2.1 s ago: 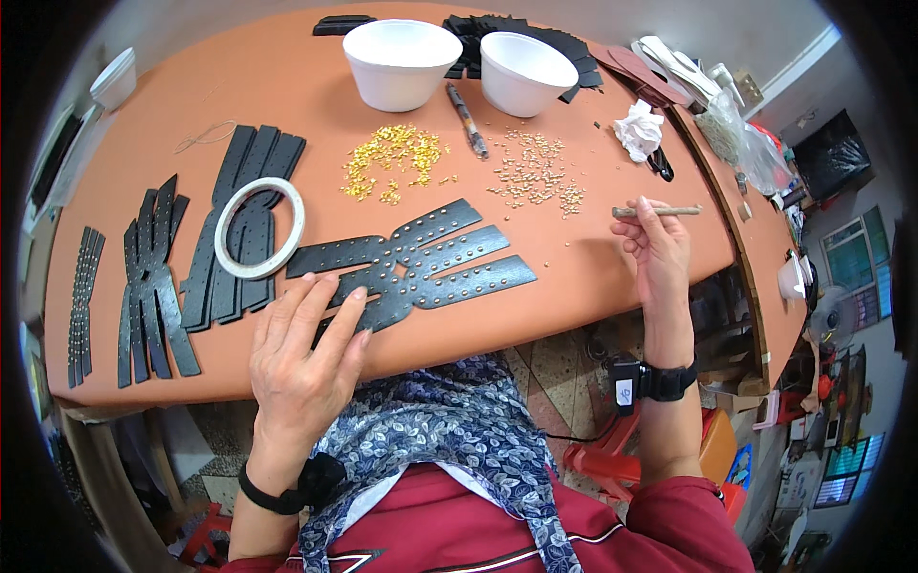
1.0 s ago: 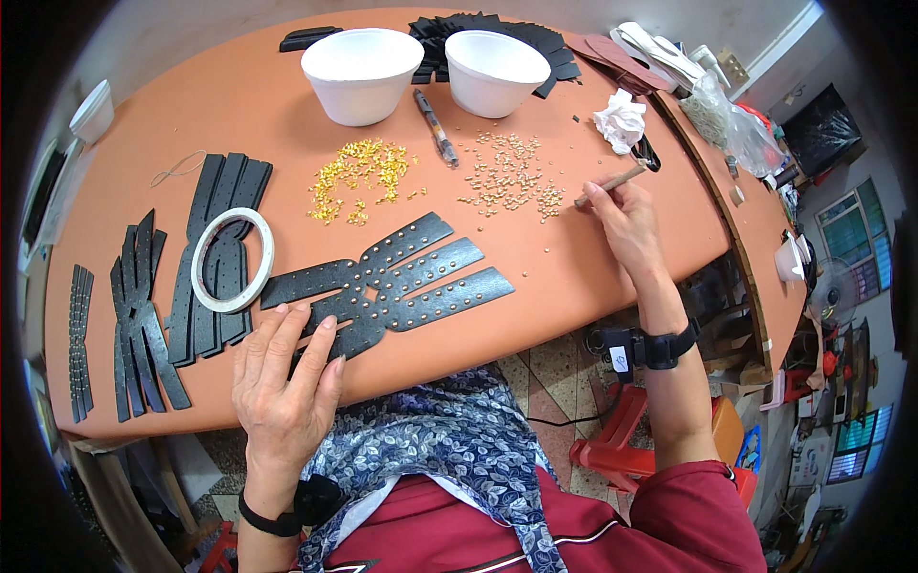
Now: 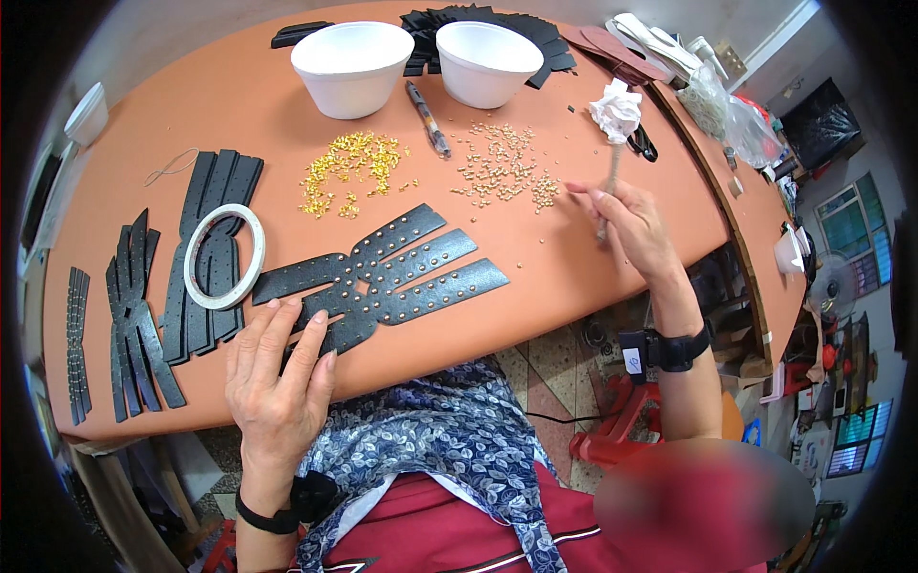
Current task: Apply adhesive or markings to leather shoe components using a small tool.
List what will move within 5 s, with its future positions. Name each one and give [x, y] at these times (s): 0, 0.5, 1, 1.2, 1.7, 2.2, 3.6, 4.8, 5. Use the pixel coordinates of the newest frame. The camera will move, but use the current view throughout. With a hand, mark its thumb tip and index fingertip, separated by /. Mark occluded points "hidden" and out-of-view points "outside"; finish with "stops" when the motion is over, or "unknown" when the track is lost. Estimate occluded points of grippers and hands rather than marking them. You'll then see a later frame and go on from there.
brown wax-tipped picker stick: [608, 193] [624, 202] [623, 203] [597, 196] [616, 191] [656, 199] [650, 218] [414, 257] [410, 259]
left hand: [318, 356]/[316, 317] [317, 356]/[316, 317] [321, 357]/[317, 317] [320, 357]/[317, 317] [321, 357]/[318, 317] [320, 357]/[316, 317] [311, 352]/[311, 315] [362, 363]/[349, 319] [362, 363]/[349, 318]
right hand: [593, 190]/[575, 198] [609, 202]/[601, 219] [611, 192]/[600, 217] [583, 190]/[578, 218] [605, 183]/[600, 212] [646, 187]/[628, 208] [627, 227]/[626, 228] [377, 286]/[376, 274] [373, 285]/[375, 276]

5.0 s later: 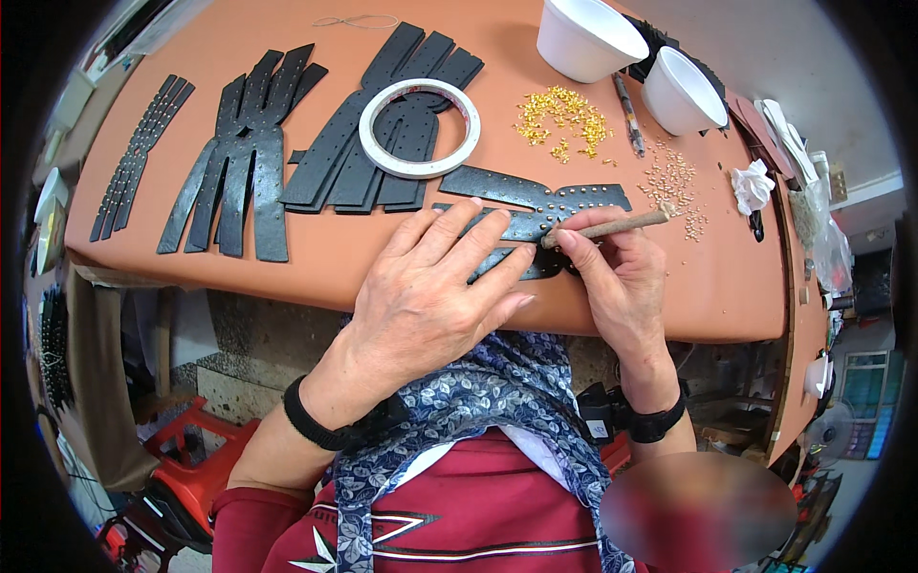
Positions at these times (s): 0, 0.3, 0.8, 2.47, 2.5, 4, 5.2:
brown wax-tipped picker stick: [607, 228] [597, 218] [650, 218] [753, 314] [755, 314] [741, 273] [627, 246]
left hand: [506, 300]/[524, 253] [508, 300]/[521, 254] [504, 287]/[519, 250] [415, 266]/[435, 210] [410, 265]/[431, 209] [433, 255]/[443, 212] [506, 314]/[531, 275]
right hand: [561, 233]/[562, 226] [550, 234]/[557, 226] [619, 211]/[614, 205] [738, 303]/[736, 298] [743, 303]/[741, 297] [727, 273]/[724, 277] [587, 248]/[584, 239]

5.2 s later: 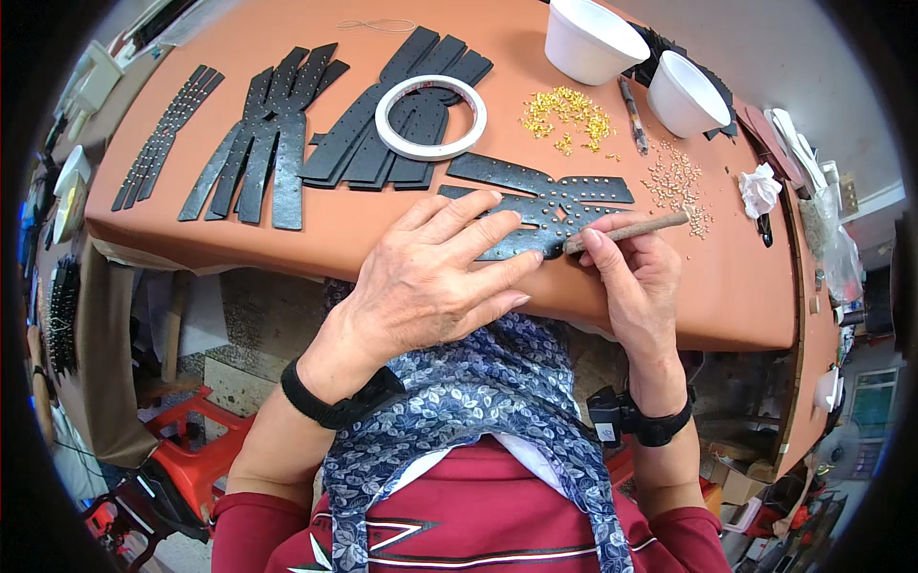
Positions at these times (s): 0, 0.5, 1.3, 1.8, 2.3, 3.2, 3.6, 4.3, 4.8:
brown wax-tipped picker stick: [627, 232] [616, 230] [672, 234] [754, 266] [735, 238] [644, 247] [608, 245] [611, 232] [750, 256]
left hand: [506, 299]/[531, 259] [507, 302]/[530, 258] [497, 293]/[522, 263] [461, 258]/[474, 247] [457, 259]/[474, 243] [487, 288]/[513, 255] [495, 295]/[519, 259] [496, 292]/[518, 262] [482, 291]/[513, 257]
right hand: [587, 234]/[584, 227] [570, 237]/[573, 234] [657, 226]/[643, 228] [743, 251]/[737, 250] [717, 229]/[712, 229] [609, 247]/[605, 236] [563, 249]/[563, 244] [567, 232]/[567, 238] [736, 238]/[732, 238]

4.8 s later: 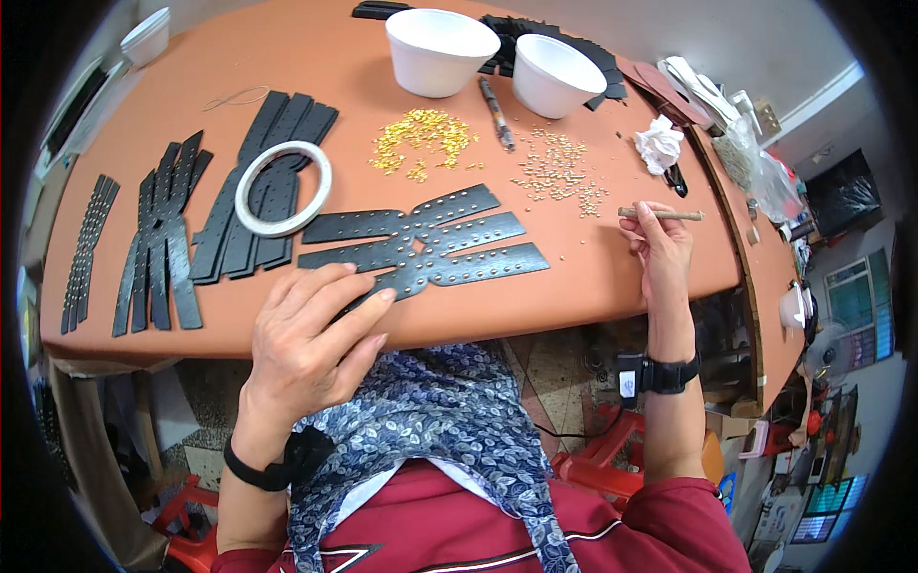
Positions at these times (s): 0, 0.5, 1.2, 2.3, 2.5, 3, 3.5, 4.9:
brown wax-tipped picker stick: [660, 215] [643, 190] [641, 183] [461, 247] [455, 248] [475, 238] [457, 247] [481, 247]
right hand: [639, 202]/[636, 203] [621, 184]/[623, 187] [621, 179]/[621, 184] [418, 262]/[422, 258] [416, 271]/[421, 263] [437, 252]/[432, 247] [413, 265]/[417, 259] [440, 258]/[439, 258]

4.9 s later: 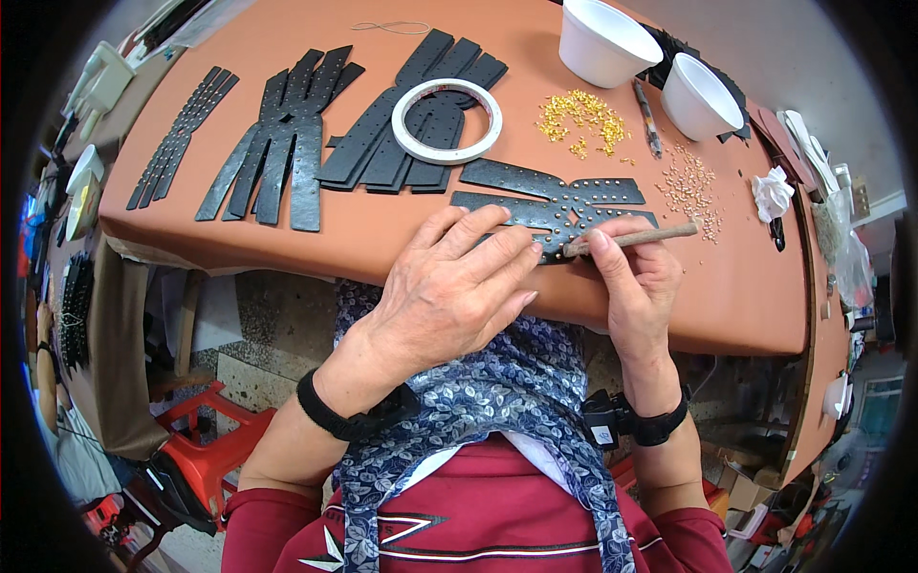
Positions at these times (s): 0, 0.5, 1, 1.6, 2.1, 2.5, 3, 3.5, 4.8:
brown wax-tipped picker stick: [630, 238] [611, 237] [623, 238] [620, 232] [611, 241] [592, 241] [664, 230] [739, 287] [746, 225]
right hand: [591, 236]/[586, 236] [567, 241]/[567, 241] [578, 235]/[576, 233] [578, 231]/[575, 230] [567, 245]/[567, 241] [547, 248]/[556, 248] [639, 220]/[631, 215] [725, 276]/[720, 272] [729, 217]/[725, 220]

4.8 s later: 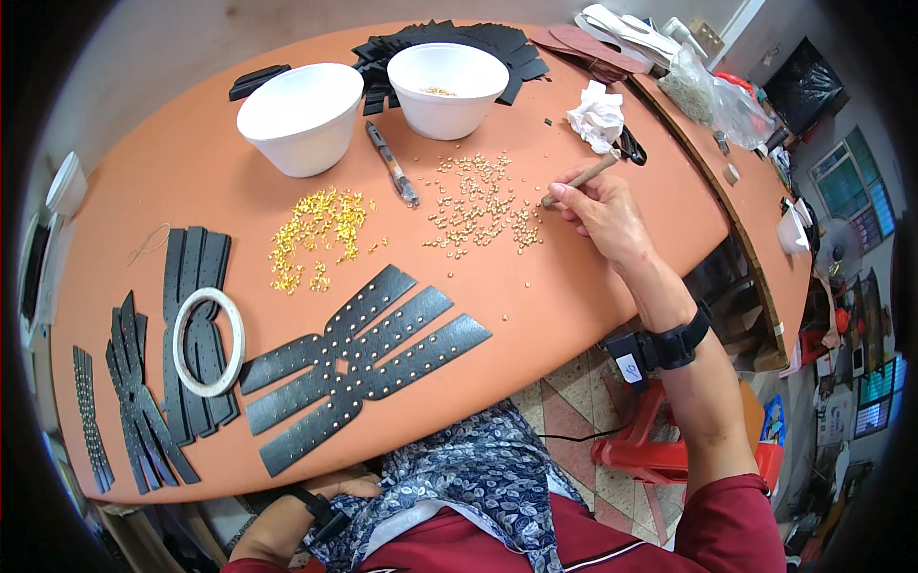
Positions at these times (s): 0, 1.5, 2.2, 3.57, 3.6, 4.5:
brown wax-tipped picker stick: [579, 179] [598, 198] [388, 346] [359, 333] [361, 327] [597, 200]
left hand: [395, 490]/[397, 479] [339, 483]/[328, 439] [324, 518]/[303, 487] [353, 456]/[308, 402] [352, 455]/[308, 402] [336, 464]/[290, 410]
right hand: [553, 187]/[553, 190] [578, 194]/[566, 196] [353, 364]/[348, 356] [334, 358]/[338, 356] [336, 354]/[341, 355] [570, 202]/[567, 203]

